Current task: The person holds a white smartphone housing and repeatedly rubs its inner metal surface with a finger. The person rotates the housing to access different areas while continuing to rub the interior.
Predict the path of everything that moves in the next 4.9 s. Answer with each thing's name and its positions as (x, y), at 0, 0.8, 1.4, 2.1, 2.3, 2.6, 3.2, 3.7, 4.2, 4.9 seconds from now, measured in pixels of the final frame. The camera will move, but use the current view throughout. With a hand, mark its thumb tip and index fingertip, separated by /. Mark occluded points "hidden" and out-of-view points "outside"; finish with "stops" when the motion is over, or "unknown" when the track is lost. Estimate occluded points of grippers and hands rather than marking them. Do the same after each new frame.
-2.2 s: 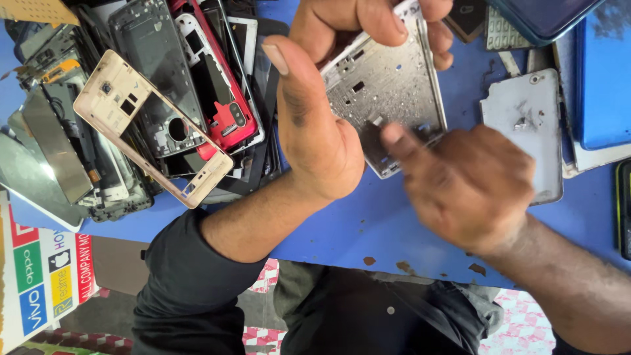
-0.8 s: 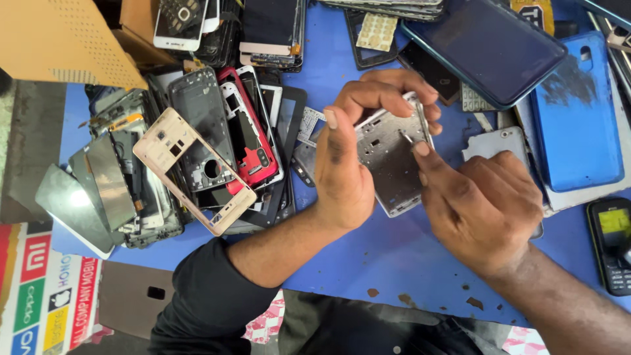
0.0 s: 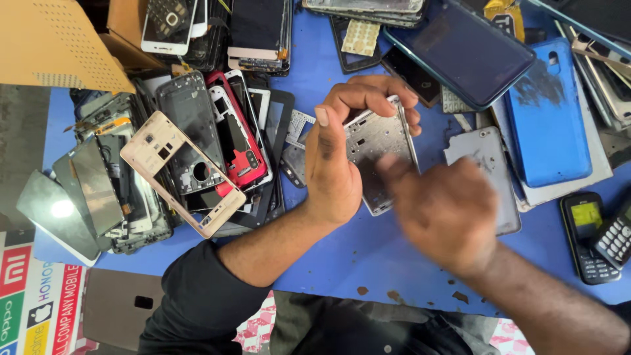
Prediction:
white smartphone housing with metal interior: (380, 155) (367, 140) (367, 137) (368, 144) (368, 142) (370, 146) (366, 141) (367, 141) (358, 135) (362, 136)
small thin metal blade: hidden hidden hidden hidden hidden hidden (363, 159) (357, 167) (365, 155) (377, 137)
left hand: (318, 111)/(383, 125) (307, 94)/(356, 84) (286, 104)/(356, 99) (294, 100)/(364, 108) (294, 97)/(365, 108) (300, 97)/(368, 111) (298, 97)/(365, 114) (293, 95)/(360, 111) (278, 91)/(345, 97) (288, 98)/(353, 100)
right hand: (397, 179)/(387, 163) (400, 163)/(395, 155) (394, 177)/(382, 154) (401, 170)/(402, 169) (410, 160)/(414, 171) (404, 171)/(392, 159) (395, 176)/(400, 179) (384, 179)/(388, 180) (394, 178)/(386, 175) (402, 168)/(392, 141)

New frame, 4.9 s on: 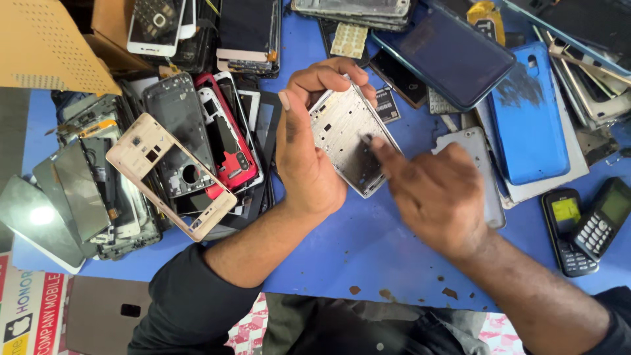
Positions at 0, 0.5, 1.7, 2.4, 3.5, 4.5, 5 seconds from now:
white smartphone housing with metal interior: (351, 136) (354, 140) (348, 131) (355, 138) (349, 142) (337, 130) (341, 132)
small thin metal blade: (366, 138) hidden (340, 165) hidden hidden hidden (356, 166)
left hand: (278, 99)/(342, 101) (299, 110)/(355, 101) (268, 83)/(336, 90) (281, 87)/(350, 99) (298, 96)/(373, 115) (270, 78)/(319, 91) (269, 83)/(324, 98)
right hand: (390, 168)/(380, 142) (404, 159)/(389, 137) (373, 181)/(370, 177) (386, 181)/(370, 159) (385, 198)/(361, 192) (391, 167)/(378, 152) (395, 182)/(377, 172)

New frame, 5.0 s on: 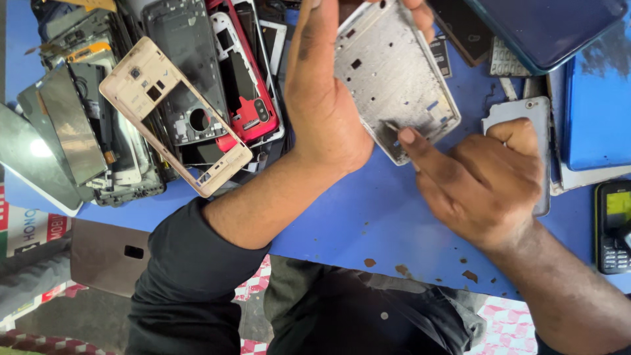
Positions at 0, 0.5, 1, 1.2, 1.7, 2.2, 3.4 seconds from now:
white smartphone housing with metal interior: (392, 81) (396, 86) (395, 84) (396, 85) (385, 73) (381, 72) (372, 62)
small thin metal blade: (391, 126) hidden hidden hidden hidden hidden (418, 100)
left hand: (310, 2)/(377, 32) (319, 5)/(370, 50) (307, 7)/(380, 42) (309, 7)/(390, 36) outside/(381, 25) outside/(380, 22) outside/(352, 2)
right hand: (432, 149)/(417, 136) (421, 147)/(409, 128) (430, 146)/(421, 128) (423, 135)/(433, 135) (437, 127)/(440, 118) (434, 132)/(426, 119) (437, 139)/(423, 115)

